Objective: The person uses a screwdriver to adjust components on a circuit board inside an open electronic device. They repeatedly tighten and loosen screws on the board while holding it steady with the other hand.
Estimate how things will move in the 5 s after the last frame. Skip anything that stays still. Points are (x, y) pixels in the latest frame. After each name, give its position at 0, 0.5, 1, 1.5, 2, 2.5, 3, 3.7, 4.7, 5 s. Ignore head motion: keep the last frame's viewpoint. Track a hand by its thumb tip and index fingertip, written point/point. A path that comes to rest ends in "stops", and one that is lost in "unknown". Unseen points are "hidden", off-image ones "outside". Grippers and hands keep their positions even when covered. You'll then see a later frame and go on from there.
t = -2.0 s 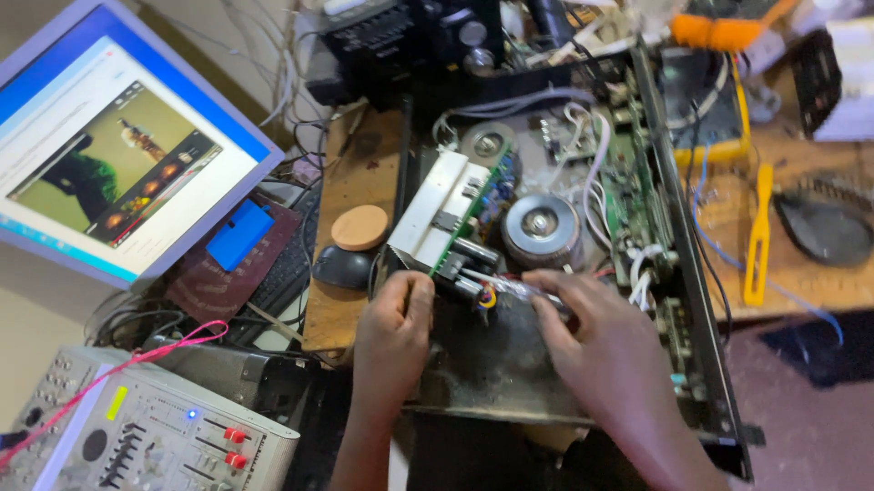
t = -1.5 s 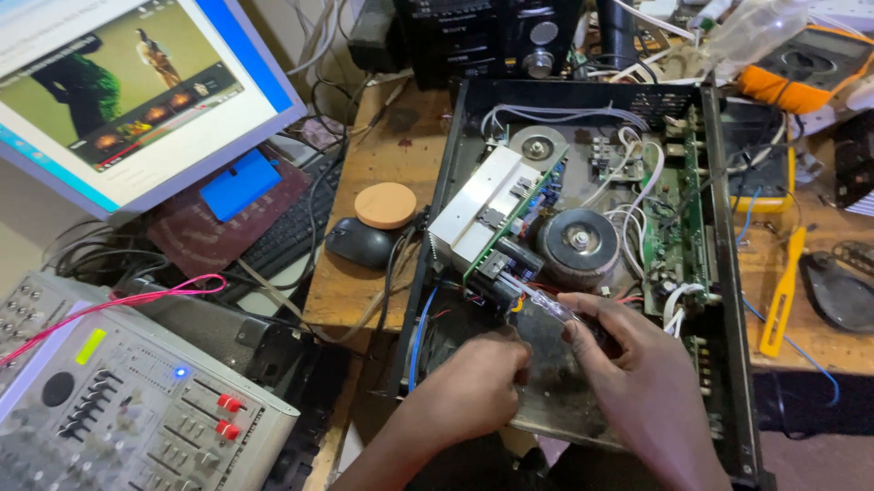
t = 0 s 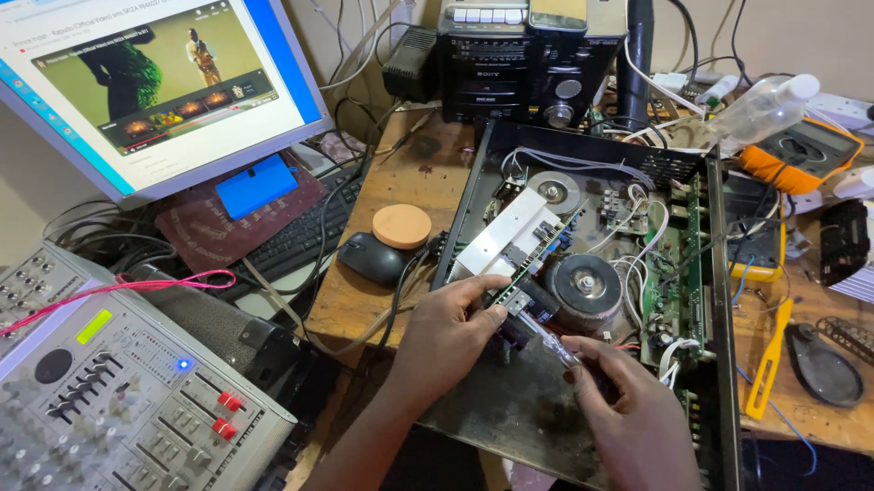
clear-handled tester screwdriver: (553, 344) (575, 340) (551, 327) (581, 319) (578, 330) (574, 333) (572, 328) stops
left hand: (500, 309)/(508, 284) (499, 309)/(505, 280) (498, 310)/(504, 283) (523, 337)/(525, 301) (462, 322)/(495, 317) (501, 300)/(510, 293) (518, 301)/(529, 301) (514, 292)/(513, 304) (508, 299)/(522, 301) (505, 309)/(523, 309)
right hand: (577, 375)/(561, 351) (603, 376)/(591, 358) (530, 336)/(517, 308) (544, 319)/(535, 324) (542, 326)/(535, 331) stops

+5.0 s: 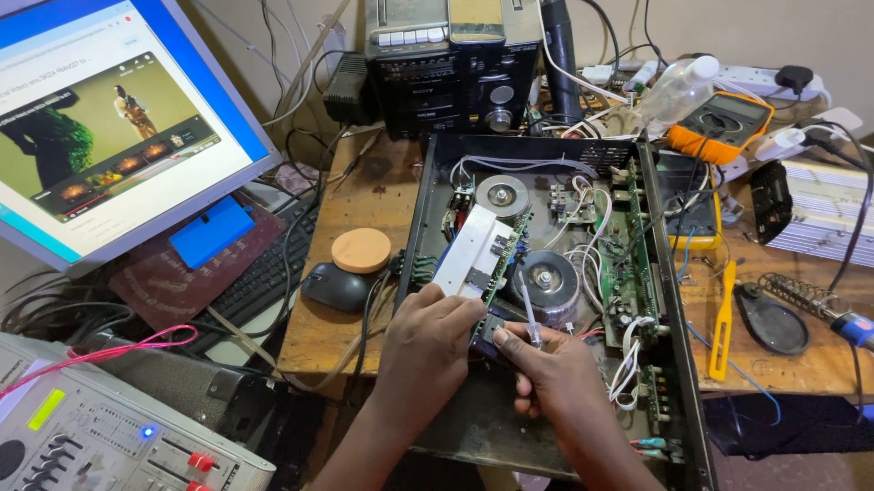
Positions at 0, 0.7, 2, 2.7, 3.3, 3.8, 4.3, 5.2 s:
left hand: (462, 321)/(479, 318) (463, 337)/(473, 308) (451, 330)/(451, 267) (441, 309)/(455, 262) (459, 319)/(476, 304) (460, 322)/(476, 304) (455, 317)/(467, 286) (453, 323)/(480, 305)

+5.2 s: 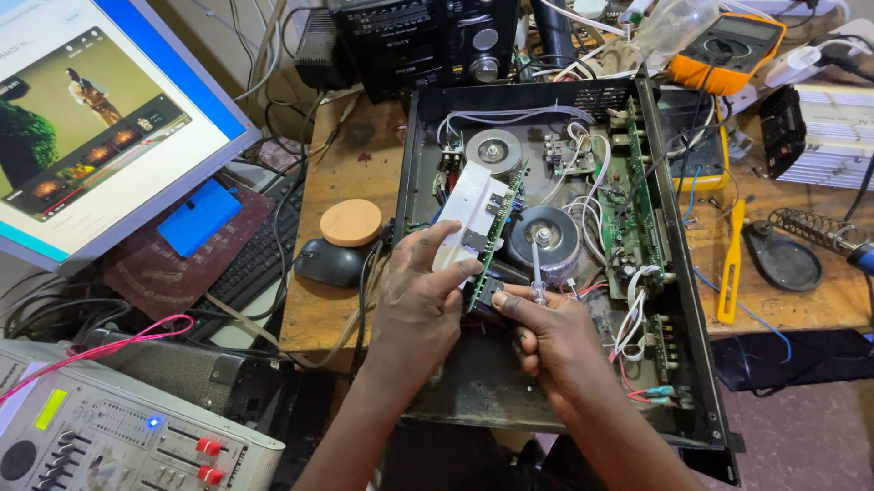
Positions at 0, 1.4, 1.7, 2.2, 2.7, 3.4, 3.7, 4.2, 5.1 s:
green circuit board with silver heatsink: (482, 229) (486, 231) (484, 230) (482, 231) (484, 227) (507, 213) (511, 206) stops
clear-handled tester screwdriver: (538, 286) (537, 288) (534, 288) (529, 288) (537, 295) (577, 317) (574, 281) stops
left hand: (448, 290)/(474, 269) (454, 292)/(476, 272) (452, 292)/(473, 273) (453, 298)/(460, 250) (500, 310)/(471, 288) (494, 280)/(472, 258) (485, 266)/(472, 239) stops
right hand: (496, 296)/(494, 293) (494, 299)/(490, 292) (495, 295)/(485, 290) (490, 297)/(484, 293) (512, 302)/(487, 293) (579, 331)/(569, 316) (588, 307)/(580, 285) (577, 297)/(571, 272) (580, 297)/(572, 275)

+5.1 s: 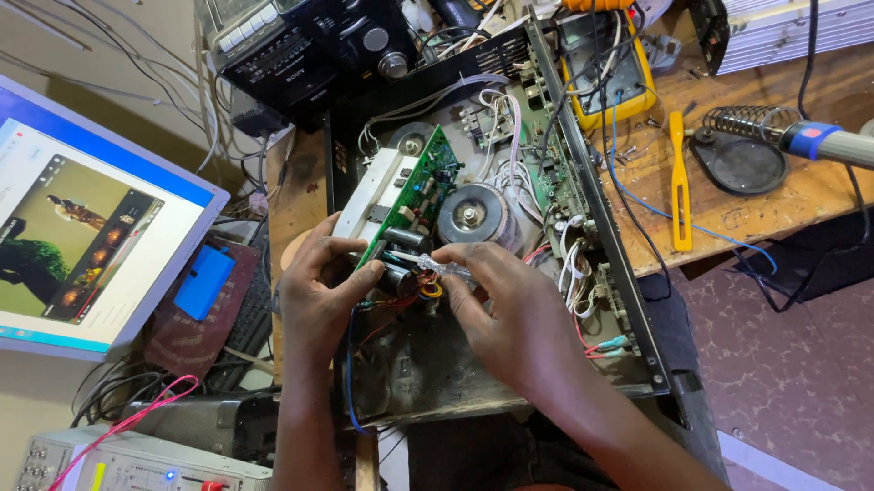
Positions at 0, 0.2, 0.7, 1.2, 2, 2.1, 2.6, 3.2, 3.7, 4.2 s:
green circuit board with silver heatsink: (396, 207) (394, 208) (393, 208) (393, 208) (373, 217) (373, 217) (348, 226) (326, 236) (333, 231) (343, 228)
clear-handled tester screwdriver: (437, 266) (436, 267) (434, 267) (429, 270) (439, 272) (434, 271) (429, 282) (423, 275) stops
left hand: (378, 266)/(367, 249) (378, 267)/(366, 249) (379, 266)/(365, 250) (379, 268)/(365, 252) (379, 293)/(361, 265) (366, 299)/(361, 266) (344, 304)/(339, 286) (328, 314)/(318, 264) (332, 309)/(317, 241) (334, 304)/(315, 229)
right hand: (444, 279)/(433, 259) (447, 283)/(435, 261) (449, 288)/(434, 264) (459, 299)/(424, 277) (440, 269)/(445, 235) (441, 266)/(444, 255) (430, 267)/(428, 299) (418, 284)/(443, 291) (428, 283)/(451, 278) (419, 287)/(448, 282)

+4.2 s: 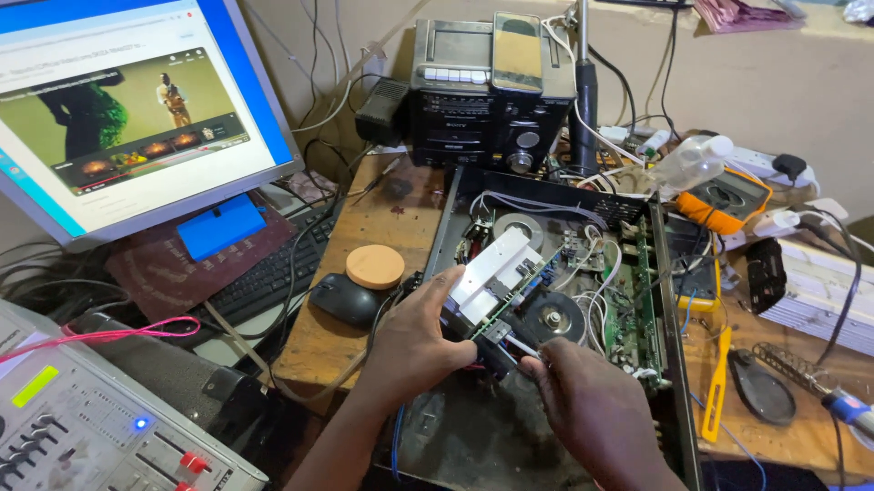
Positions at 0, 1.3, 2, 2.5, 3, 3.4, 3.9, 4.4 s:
right hand: (526, 367)/(551, 376) (528, 367)/(554, 376) (528, 357)/(533, 391) (528, 356)/(545, 389) (530, 362)/(541, 385) (528, 363)/(557, 378) stops

